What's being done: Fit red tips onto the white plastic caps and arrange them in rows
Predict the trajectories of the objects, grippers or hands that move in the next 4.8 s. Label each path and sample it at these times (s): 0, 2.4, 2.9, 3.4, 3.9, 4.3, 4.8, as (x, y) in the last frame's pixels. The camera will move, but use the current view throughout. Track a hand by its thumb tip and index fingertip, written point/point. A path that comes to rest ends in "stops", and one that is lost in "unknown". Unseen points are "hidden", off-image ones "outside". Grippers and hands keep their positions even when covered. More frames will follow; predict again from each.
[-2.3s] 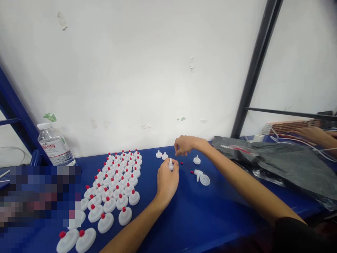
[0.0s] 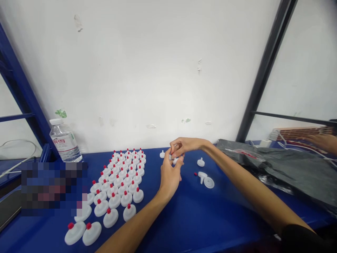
white plastic cap: (174, 160) (139, 209) stops
white plastic cap: hidden hidden (170, 158) (177, 165) (180, 169) stops
small red tip: (171, 154) (138, 203) stops
small red tip: (195, 174) (195, 174) (195, 174) (195, 174) (195, 172) (188, 166) (179, 158)
left hand: (182, 157)/(175, 149) (194, 183)/(197, 176) (191, 182)/(192, 181) (183, 163)/(180, 161) (184, 171)/(187, 167) stops
right hand: (174, 158)/(175, 156) (145, 168)/(145, 168) (171, 155)/(168, 156) (178, 165)/(173, 161) (196, 177)/(197, 169) (198, 178)/(197, 171) (182, 162)/(181, 161)

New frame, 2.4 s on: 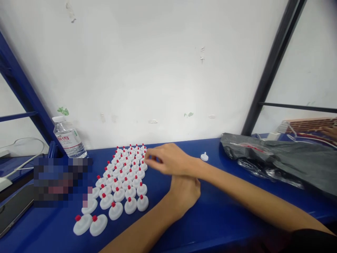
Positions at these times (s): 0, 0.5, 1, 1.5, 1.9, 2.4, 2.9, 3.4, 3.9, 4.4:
white plastic cap: hidden (172, 152) (180, 160) (183, 163) (184, 164) (184, 164) (181, 160) (178, 157) (177, 157) (178, 159)
small red tip: (199, 168) (199, 168) (199, 168) (199, 167) (191, 161) (181, 153) (180, 150) (175, 149) hidden hidden
left hand: (197, 177)/(200, 170) (194, 177)/(195, 175) (185, 158)/(183, 155) (187, 165)/(189, 162) (187, 167)/(191, 163) (187, 167)/(191, 164) (187, 159)/(187, 160) (182, 155)/(180, 151) (181, 156)/(179, 151) (184, 159)/(178, 149)
right hand: (147, 163)/(147, 163) (173, 150)/(170, 151) (181, 160)/(175, 155) (199, 171)/(201, 164) (201, 173)/(200, 166) (185, 157)/(183, 156) (182, 153)/(181, 154) (177, 152)/(179, 154) (175, 154)/(180, 156) (175, 158)/(184, 162)

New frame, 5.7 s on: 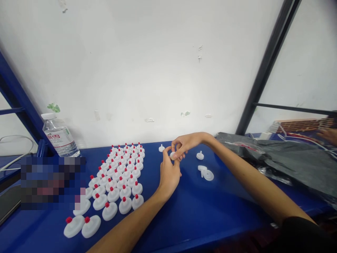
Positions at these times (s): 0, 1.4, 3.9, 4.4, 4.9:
white plastic cap: (173, 155) (175, 153) (60, 251) (64, 245) (68, 239)
small red tip: hidden hidden (53, 245) (56, 242) (59, 238)
left hand: (177, 157)/(174, 149) (180, 154)/(175, 151) (82, 234)/(58, 216) unknown
right hand: (175, 160)/(177, 157) (174, 158)/(180, 156) (167, 137)/(168, 138) (167, 142)/(164, 139) (164, 151)/(161, 151)

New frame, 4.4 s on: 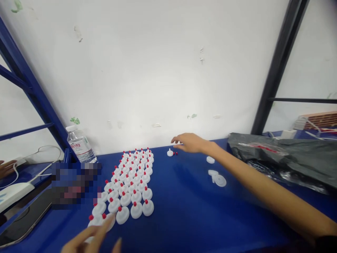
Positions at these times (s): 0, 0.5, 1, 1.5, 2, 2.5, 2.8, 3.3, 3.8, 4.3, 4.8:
white plastic cap: (170, 153) (171, 158) (176, 182) (186, 196) stops
white plastic cap: (213, 174) (213, 174) (213, 174) (213, 174) (213, 174) (206, 166) (198, 162) (192, 170) (191, 173) stops
white plastic cap: (220, 181) (220, 181) (220, 181) (220, 181) (220, 181) (215, 173) (207, 165) (201, 173) (201, 171) (201, 171) (206, 168)
right hand: (175, 147)/(172, 143) (172, 155)/(169, 156) (178, 176)/(176, 174) (178, 151)/(176, 150) (182, 146)/(183, 146) (205, 171)/(206, 171) (196, 158)/(195, 163) (190, 168)/(195, 174) (188, 164)/(190, 170) (205, 154)/(208, 155) (201, 168)/(205, 168)

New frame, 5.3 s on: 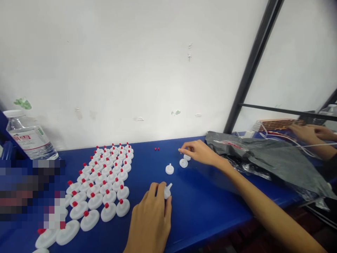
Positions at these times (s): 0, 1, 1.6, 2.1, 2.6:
small red tip: (158, 149) hidden (162, 170) (161, 183) (163, 186)
left hand: (164, 196)/(167, 188) (165, 201)/(168, 192) (163, 197)/(166, 188) (162, 195)/(167, 188) (160, 194)/(156, 172)
right hand: (179, 151)/(181, 155) (151, 159)/(154, 160) (161, 171)/(162, 171) (163, 184)/(162, 182) (164, 189)/(163, 186)

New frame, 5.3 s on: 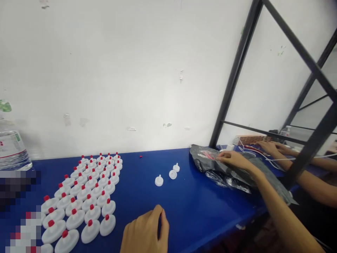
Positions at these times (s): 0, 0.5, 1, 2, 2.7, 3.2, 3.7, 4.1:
small clear bag of red tips: (211, 155) (216, 157) (223, 157) (225, 157) (224, 160) (223, 162) stops
right hand: (217, 159)/(219, 159) (219, 157)/(211, 155) (226, 160)/(224, 163) (228, 159)/(226, 162) (207, 163)/(208, 168) (174, 172)/(174, 175) (173, 175)/(174, 174) (180, 167)/(180, 168)

